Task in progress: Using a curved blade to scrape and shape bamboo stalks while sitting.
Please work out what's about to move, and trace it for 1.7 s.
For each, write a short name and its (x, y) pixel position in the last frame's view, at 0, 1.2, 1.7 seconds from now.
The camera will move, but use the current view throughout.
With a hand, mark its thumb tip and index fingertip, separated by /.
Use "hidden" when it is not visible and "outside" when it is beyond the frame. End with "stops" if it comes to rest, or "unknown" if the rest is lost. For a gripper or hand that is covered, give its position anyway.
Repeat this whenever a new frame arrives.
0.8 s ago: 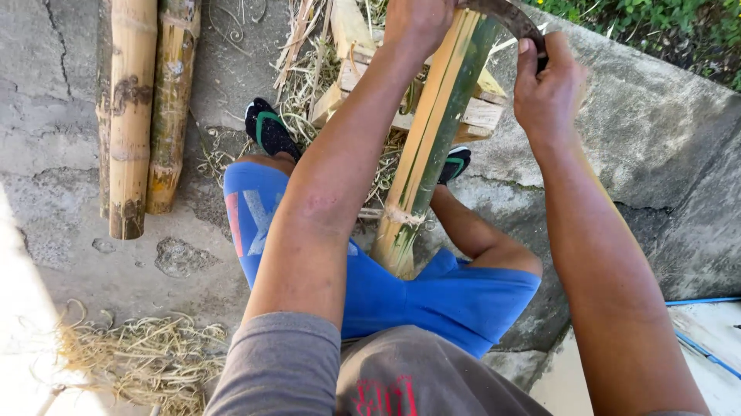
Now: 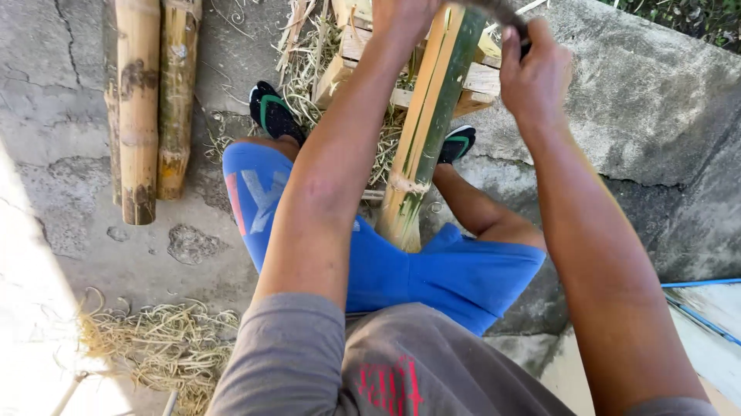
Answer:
curved metal blade with dark handle: (498, 10) (468, 100) (480, 14)
left hand: outside/(431, 13) (438, 63)/(437, 68) outside
right hand: (507, 40)/(514, 56) (512, 120)/(510, 107) (540, 12)/(530, 22)

